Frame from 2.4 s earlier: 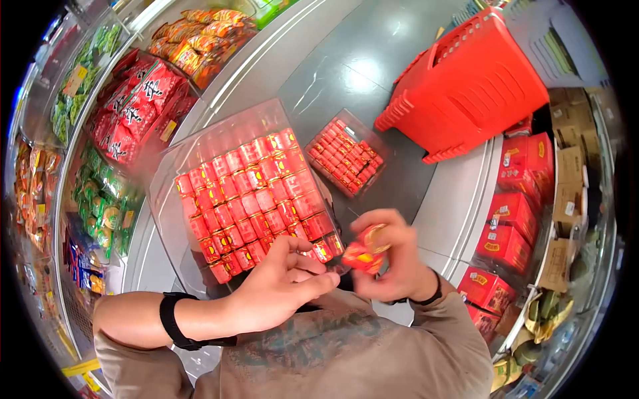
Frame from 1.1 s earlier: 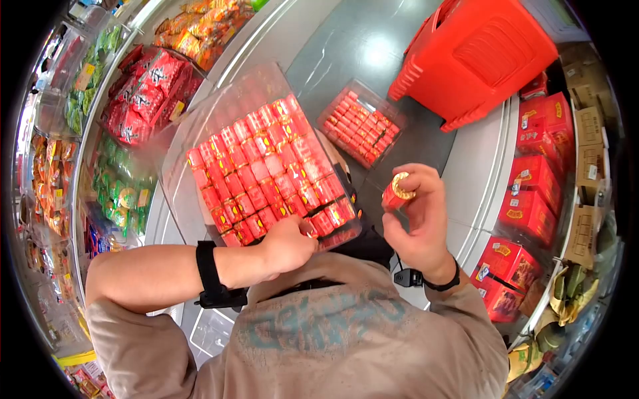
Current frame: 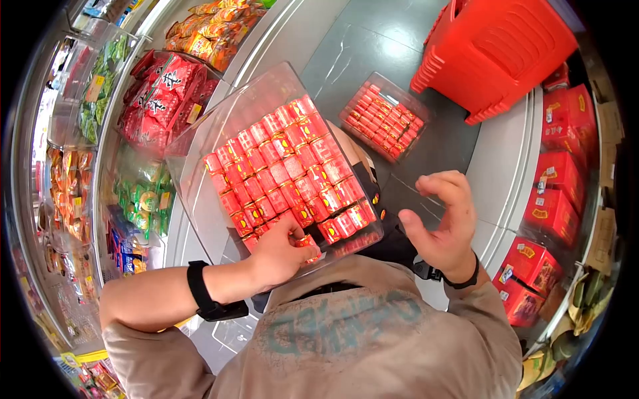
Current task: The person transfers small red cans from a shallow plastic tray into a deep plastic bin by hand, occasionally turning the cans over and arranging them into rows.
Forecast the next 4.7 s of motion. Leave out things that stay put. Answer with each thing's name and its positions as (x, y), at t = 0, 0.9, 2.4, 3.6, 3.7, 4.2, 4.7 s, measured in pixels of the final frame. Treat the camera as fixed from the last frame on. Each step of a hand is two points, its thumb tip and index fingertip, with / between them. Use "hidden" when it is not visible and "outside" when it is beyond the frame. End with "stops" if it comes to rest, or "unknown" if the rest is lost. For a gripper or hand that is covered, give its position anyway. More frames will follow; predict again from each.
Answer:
deep clear plastic bin: (278, 170) (292, 167) (299, 141) (268, 184) (267, 188) (273, 182) (242, 203)
small red can: hidden hidden hidden (292, 258) (292, 258) (302, 249) (303, 250)
small red can: hidden hidden (373, 91) (336, 244) (330, 254) (359, 254) (313, 278)
left hand: (315, 249)/(303, 239) (325, 264)/(313, 236) (313, 220)/(308, 201) (291, 258)/(284, 245) (292, 255)/(277, 243) (297, 257)/(289, 246) (318, 314)/(299, 260)
right hand: (401, 211)/(423, 182) (418, 128)/(421, 124) (367, 94)/(375, 88) (329, 266)/(336, 229) (327, 274)/(332, 235) (354, 266)/(370, 227) (319, 298)/(307, 259)

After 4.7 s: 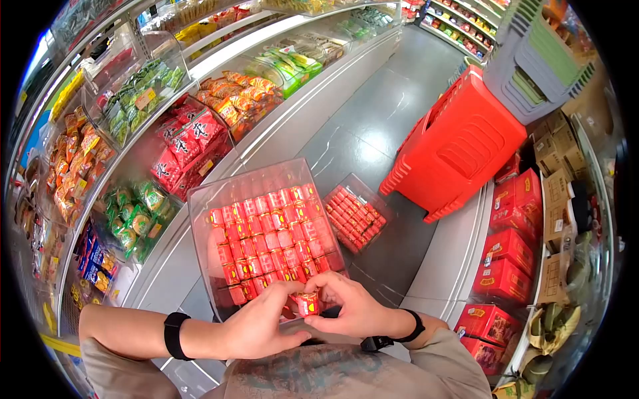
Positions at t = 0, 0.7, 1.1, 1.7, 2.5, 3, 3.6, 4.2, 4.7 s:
deep clear plastic bin: (266, 239) (267, 244) (279, 238) (337, 196) (331, 203) (332, 203) (322, 198) (318, 202) (274, 228)
small red can: (308, 302) (265, 307) (265, 310) hidden hidden hidden hidden hidden (273, 306)
left hand: (307, 333)/(300, 286) (269, 314)/(256, 295) (288, 312)/(272, 295) (341, 207)/(331, 209) (336, 211)/(328, 212) (333, 204)/(325, 208) (317, 198)/(310, 201) (312, 203)/(307, 205) (295, 233)/(280, 216)
right hand: (309, 320)/(305, 288) (342, 299)/(337, 270) (412, 194)/(409, 197) (369, 212)/(366, 203) (367, 213)/(368, 204) (364, 217)/(368, 204) (369, 211)/(366, 206) (370, 211)/(369, 203) (377, 210)/(385, 174)

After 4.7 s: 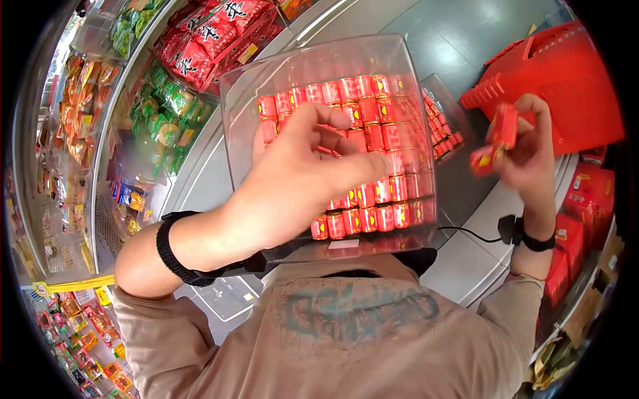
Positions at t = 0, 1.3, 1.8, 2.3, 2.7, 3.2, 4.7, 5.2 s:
small red can: (485, 160) (306, 236) hidden hidden hidden hidden hidden hidden
small red can: (504, 127) (414, 287) (376, 254) (278, 227) (281, 246) hidden hidden hidden
left hand: (369, 164)/(346, 128) (306, 248)/(299, 230) (302, 244)/(310, 229) (250, 225)/(244, 211) (244, 216)/(235, 207) (241, 218)/(232, 211) (419, 60)/(413, 70) (368, 27)/(366, 37)
right hand: (492, 150)/(514, 101) (410, 296)/(434, 237) (368, 264)/(382, 243) (286, 251)/(295, 238) (289, 249)/(284, 240) (287, 234)/(294, 222) (450, 121)/(451, 122) (449, 122)/(450, 123)

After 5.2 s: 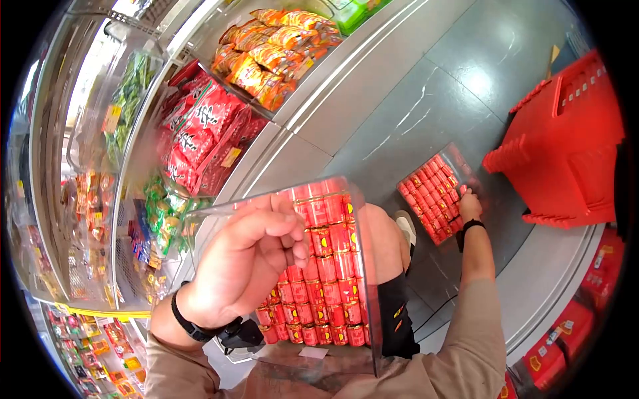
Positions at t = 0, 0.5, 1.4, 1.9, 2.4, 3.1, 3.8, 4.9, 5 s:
deep clear plastic bin: (295, 274) (295, 274) (295, 274) (295, 274) (295, 274) (295, 274) (295, 274) (302, 296) (306, 295)
small red can: (464, 192) (485, 208) (332, 256) (360, 214) (359, 218) (337, 243) stops
small red can: hidden (475, 241) (401, 333) (430, 343) (438, 351) (365, 349) (326, 217) hidden hidden
left hand: (284, 212)/(286, 221) (332, 290)/(338, 280) (336, 260)/(344, 264) (345, 231)/(343, 210) (333, 228)/(339, 211) (301, 264)/(318, 254) (327, 220)/(339, 225) (319, 255)/(319, 234) (313, 256)/(315, 238)
right hand: (467, 195)/(469, 194) (488, 227)/(479, 219) (403, 335)/(406, 312) (440, 345)/(442, 327) (453, 364)/(449, 340) (351, 376)/(366, 343) (372, 323)/(398, 287) (472, 221)/(475, 216) (471, 216)/(472, 210)

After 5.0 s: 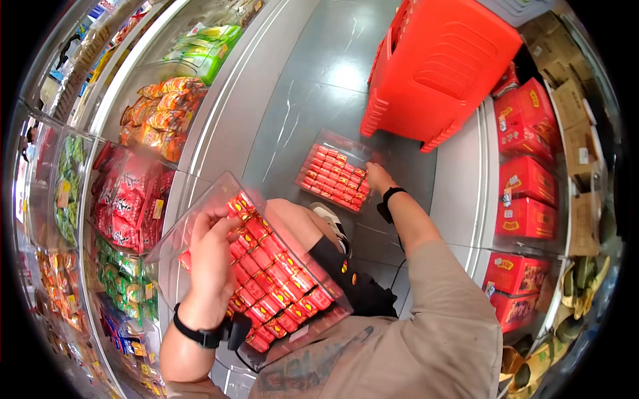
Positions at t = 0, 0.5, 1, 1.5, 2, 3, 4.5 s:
deep clear plastic bin: (252, 269) (252, 245) (248, 250) (238, 265) (233, 278) (250, 272) (250, 272)
small red can: hidden (362, 171) (361, 171) (364, 172) (360, 145) (249, 193) (243, 234)
left hand: (232, 219)/(228, 209) (229, 206)/(224, 196) (232, 205)/(226, 197) (226, 207)/(225, 206) (244, 221)/(231, 218) (230, 222)/(237, 231) (222, 228)/(234, 224)
right hand: (367, 172)/(366, 168) (364, 173)/(364, 168) (364, 173)/(363, 171) (369, 172)/(367, 166) (367, 151)/(370, 148) (243, 185)/(250, 172) (234, 223)/(248, 209)

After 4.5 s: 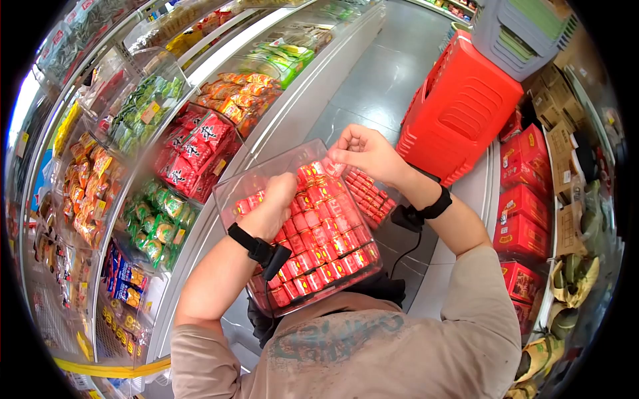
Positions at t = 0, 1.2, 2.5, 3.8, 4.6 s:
small red can: (333, 165) (333, 166) (295, 170) (275, 188) (280, 184)
left hand: (297, 177)/(307, 177) (291, 182)/(301, 181) (299, 174)/(307, 175) (294, 193)/(279, 191) (306, 190)/(273, 184)
right hand: (333, 153)/(340, 150) (334, 156)/(339, 152) (296, 158)/(305, 157) (373, 153)/(374, 161) (385, 161)/(386, 170)

